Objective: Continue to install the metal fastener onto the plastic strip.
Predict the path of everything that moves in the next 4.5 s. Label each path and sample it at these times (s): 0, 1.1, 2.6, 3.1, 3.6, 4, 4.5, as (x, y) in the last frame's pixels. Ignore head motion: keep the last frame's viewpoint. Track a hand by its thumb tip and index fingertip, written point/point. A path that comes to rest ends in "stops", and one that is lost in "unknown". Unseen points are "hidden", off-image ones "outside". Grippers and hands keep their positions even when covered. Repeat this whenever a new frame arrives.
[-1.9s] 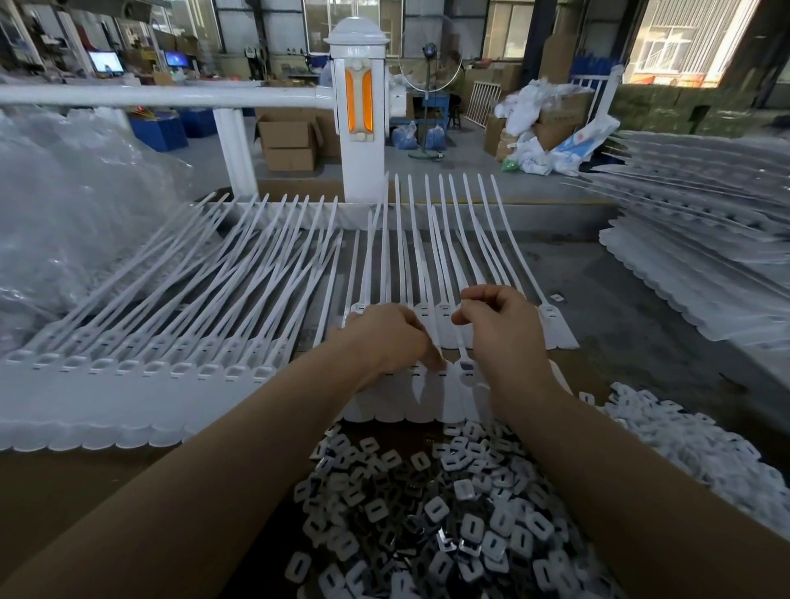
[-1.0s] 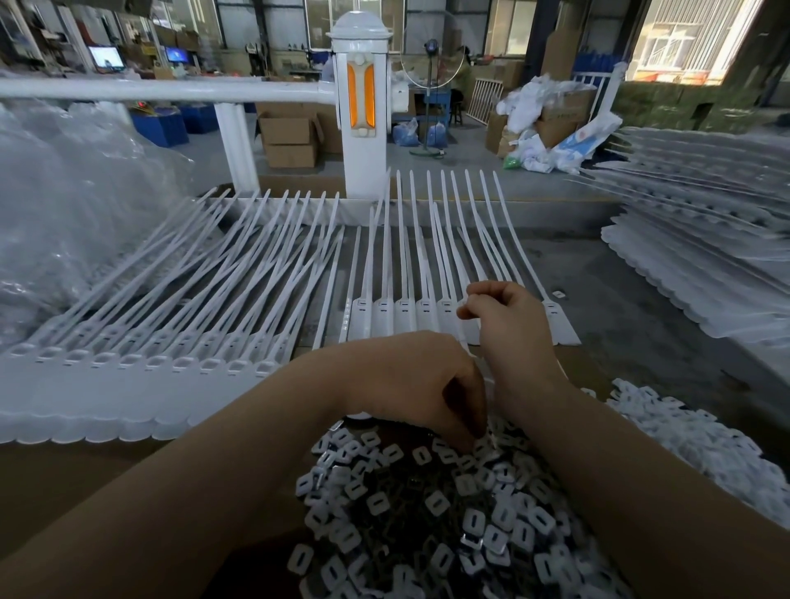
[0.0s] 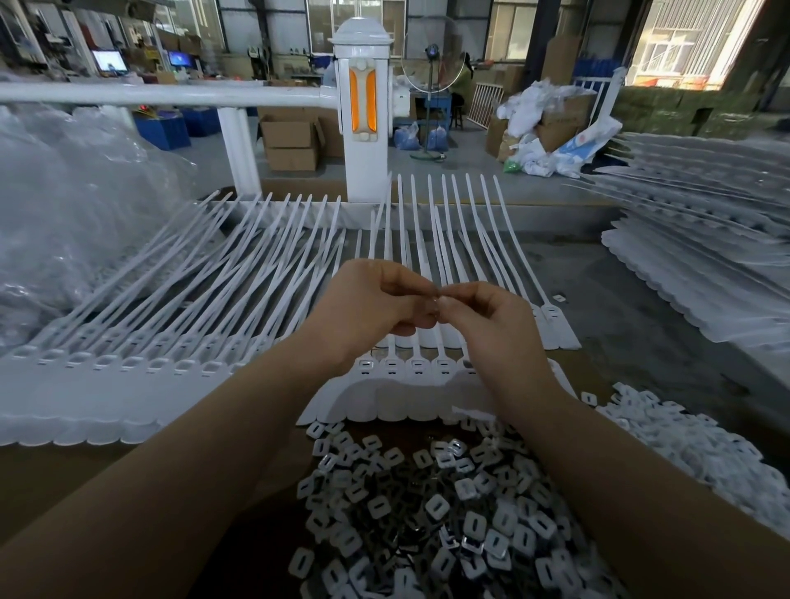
white plastic seal strip sheet: (430, 368) (430, 368) (458, 390) (434, 386) (428, 375) (419, 377) (412, 374)
small metal fastener: (437, 300) (457, 333) (470, 368) (469, 368) (469, 368) hidden hidden
left hand: (433, 305)/(435, 291) (458, 325)/(453, 327) (474, 367)/(477, 369) (439, 381)/(457, 336) (411, 432)/(439, 352) (406, 419)/(431, 366) (403, 336)/(413, 339)
right hand: (440, 294)/(437, 290) (508, 287)/(506, 275) (489, 295)/(486, 282) (488, 298)/(485, 284) (489, 297)/(484, 284) (422, 327)/(413, 320) (396, 495)/(377, 468)

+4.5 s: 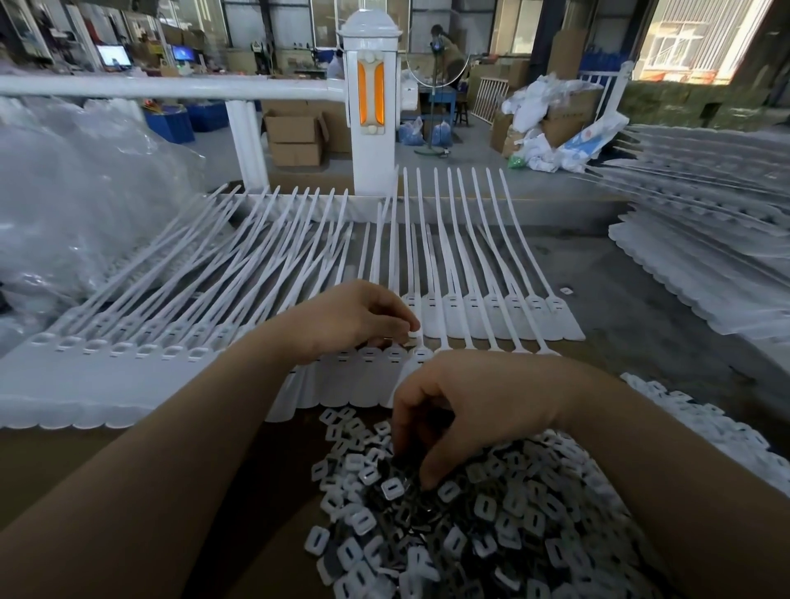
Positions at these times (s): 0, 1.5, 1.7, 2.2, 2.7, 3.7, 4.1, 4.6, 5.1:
white plastic seal strip sheet: (407, 358) (407, 358) (407, 358) (407, 358) (448, 383) (447, 386) (435, 367) (435, 367) (483, 355)
small metal fastener: (413, 477) (443, 315) (443, 314) (446, 314) (502, 354) (500, 356) hidden hidden hidden
left hand: (413, 326)/(422, 329) (436, 318)/(437, 300) (438, 318)/(437, 295) (442, 314)/(442, 291) (477, 357)/(475, 342) (477, 357)/(474, 339) (453, 326)/(464, 319) (455, 337)/(464, 330) (468, 353)/(457, 343)
right hand: (408, 478)/(389, 452) (446, 307)/(443, 312) (445, 306)/(444, 313) (447, 309)/(446, 318) (501, 343)/(500, 347) (503, 354)/(509, 356) (460, 371)/(456, 368) (391, 480)/(373, 456) (383, 479)/(369, 458)

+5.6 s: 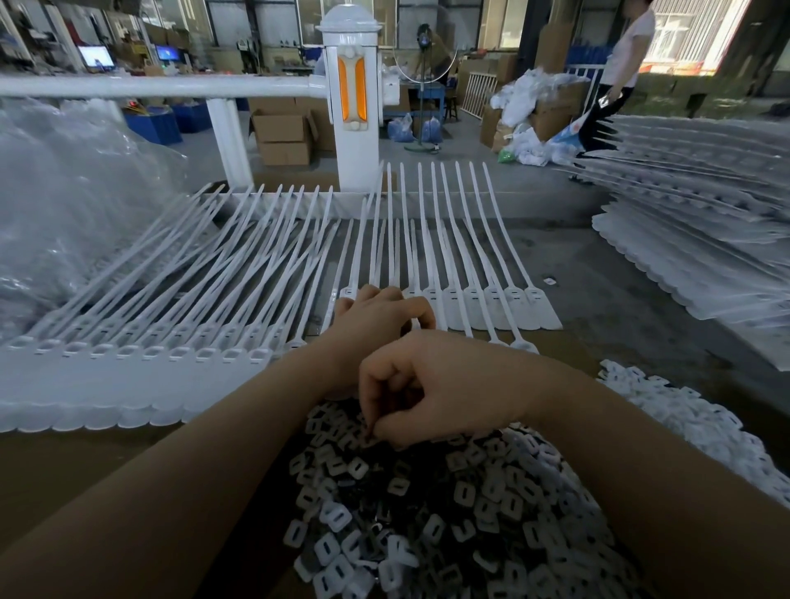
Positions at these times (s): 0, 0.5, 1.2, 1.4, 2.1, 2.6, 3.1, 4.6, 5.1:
white plastic seal strip sheet: (472, 333) (402, 370) (405, 353) (405, 353) (405, 353) (420, 371) (417, 375) (450, 340) (449, 341)
small metal fastener: (372, 435) (404, 346) (426, 298) (419, 305) (447, 307) (481, 347) (476, 347) hidden hidden
left hand: (417, 339)/(432, 327) (417, 344)/(416, 338) (423, 294)/(423, 311) (419, 302)/(419, 304) (447, 309)/(441, 313) (445, 353)/(443, 336) (442, 354)/(441, 338) (441, 345)/(446, 340) (443, 347)/(446, 339)
right hand: (374, 424)/(363, 421) (406, 349)/(405, 346) (431, 297)/(432, 299) (419, 304)/(420, 307) (448, 308)/(451, 317) (492, 349)/(495, 344) (478, 348)/(495, 349) (375, 466)/(366, 452) (368, 467)/(358, 460)

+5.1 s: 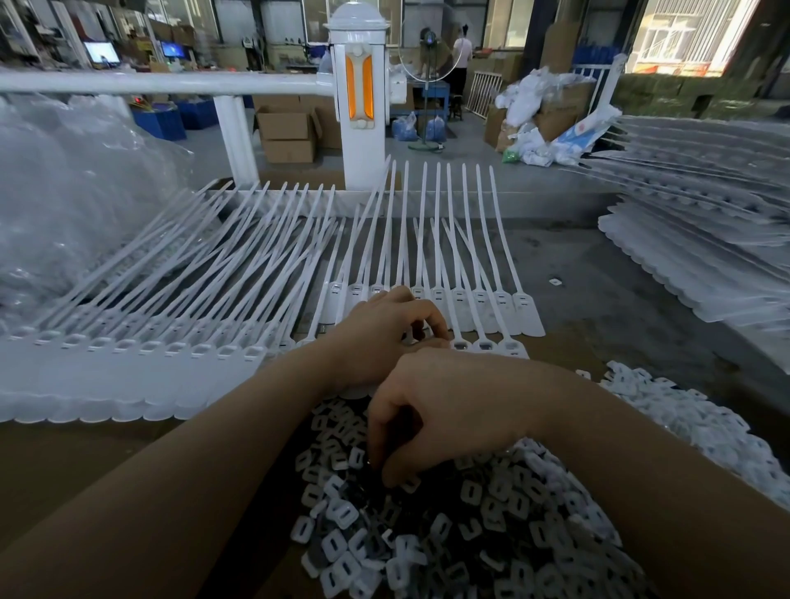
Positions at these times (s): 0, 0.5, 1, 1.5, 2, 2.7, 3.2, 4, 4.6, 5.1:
white plastic seal strip sheet: (457, 342) (422, 358) (422, 358) (422, 358) (422, 358) (455, 367) (466, 370) (487, 374) (485, 373) (492, 361)
small metal fastener: (374, 469) (411, 345) (440, 295) (443, 301) (445, 303) (514, 336) (518, 344) stops
left hand: (448, 347)/(451, 339) (428, 341)/(437, 331) (437, 303)/(445, 311) (435, 310)/(447, 312) (437, 307)/(439, 311) (516, 330)/(512, 327) (518, 346)/(505, 343) (519, 337)/(524, 338) (509, 347)/(521, 345) (491, 402)/(503, 395)
right hand: (373, 466)/(363, 459) (410, 342)/(406, 343) (443, 290)/(442, 291) (449, 298)/(442, 297) (445, 306)/(444, 304) (513, 290)/(504, 287) (517, 289)/(510, 284) (515, 286)/(509, 285) stops

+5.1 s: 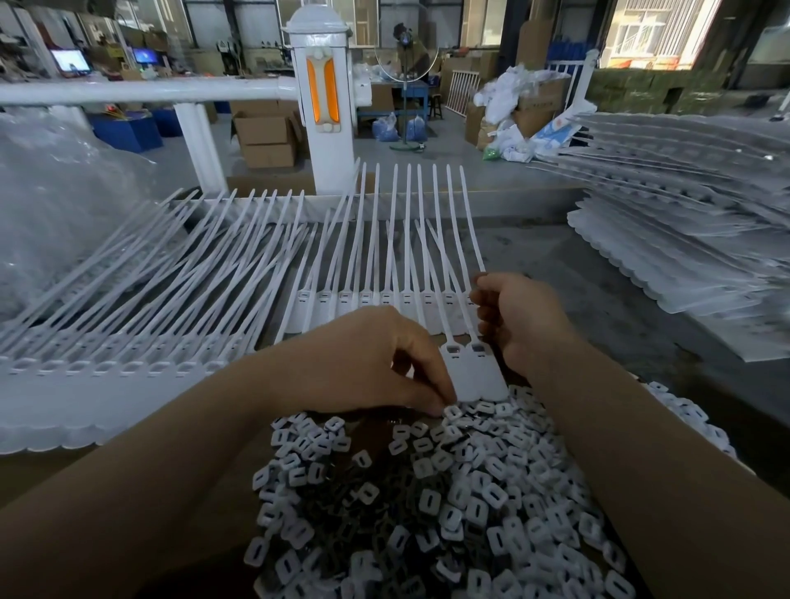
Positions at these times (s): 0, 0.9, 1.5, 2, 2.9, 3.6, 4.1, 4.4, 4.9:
white plastic seal strip sheet: (457, 363) (391, 360) (391, 360) (391, 360) (402, 375) (406, 378) stops
small metal fastener: (448, 409) (410, 317) (392, 296) (410, 307) (426, 346) stops
left hand: (449, 406)/(460, 399) (407, 321)/(408, 317) (384, 294)/(390, 300) (411, 305)/(407, 311) (430, 329)/(419, 337) (433, 340)/(434, 349) (426, 328)/(428, 344) stops
right hand: (476, 289)/(469, 290) (423, 286)/(421, 307) (408, 299)/(406, 304) (431, 289)/(424, 298) (440, 287)/(433, 292) (441, 290)/(433, 292) (430, 301)/(422, 301) stops

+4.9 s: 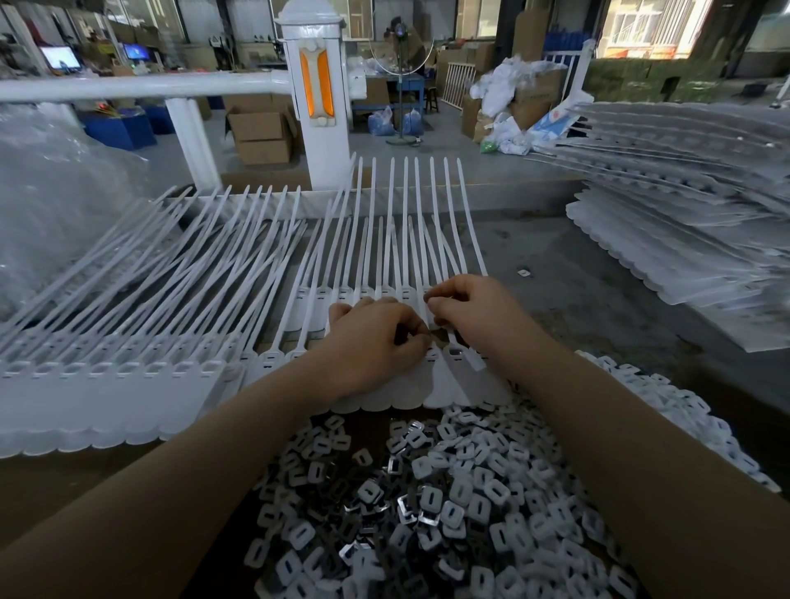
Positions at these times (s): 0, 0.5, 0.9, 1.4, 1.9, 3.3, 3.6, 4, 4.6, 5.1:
white plastic seal strip sheet: (407, 377) (420, 379) (424, 382) (421, 381) (422, 379) (433, 362) (412, 368) (408, 368) stops
small metal fastener: hidden hidden hidden hidden hidden (423, 435) (403, 365) (402, 356) (446, 334) hidden
left hand: (428, 326)/(428, 337) (427, 343)/(430, 353) (426, 352)/(426, 354) (431, 340)/(424, 355) (426, 349)/(440, 353) (429, 438)/(430, 425) (400, 370)/(410, 365) (408, 353)/(405, 354) (441, 334)/(448, 336) (448, 334)/(455, 334)

